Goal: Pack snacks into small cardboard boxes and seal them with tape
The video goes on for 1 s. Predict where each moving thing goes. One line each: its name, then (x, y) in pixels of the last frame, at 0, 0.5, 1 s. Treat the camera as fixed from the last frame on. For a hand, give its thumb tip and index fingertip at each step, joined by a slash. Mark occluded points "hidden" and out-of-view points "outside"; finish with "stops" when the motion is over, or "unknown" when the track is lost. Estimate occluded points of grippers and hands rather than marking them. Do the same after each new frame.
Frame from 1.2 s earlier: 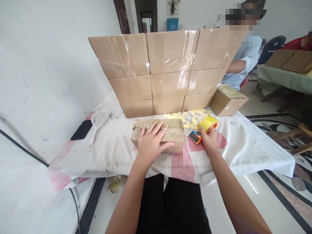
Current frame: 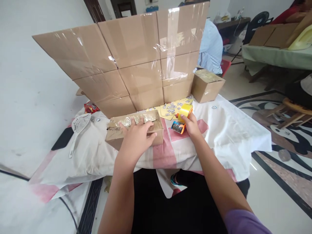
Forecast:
orange tape dispenser with yellow tape roll: (183, 118) (186, 112) (184, 115)
left hand: (154, 132)/(154, 128) (178, 132)/(176, 119) (179, 136)/(184, 131)
right hand: (181, 114)/(181, 111) (201, 99)/(182, 105) (192, 97)/(182, 108)

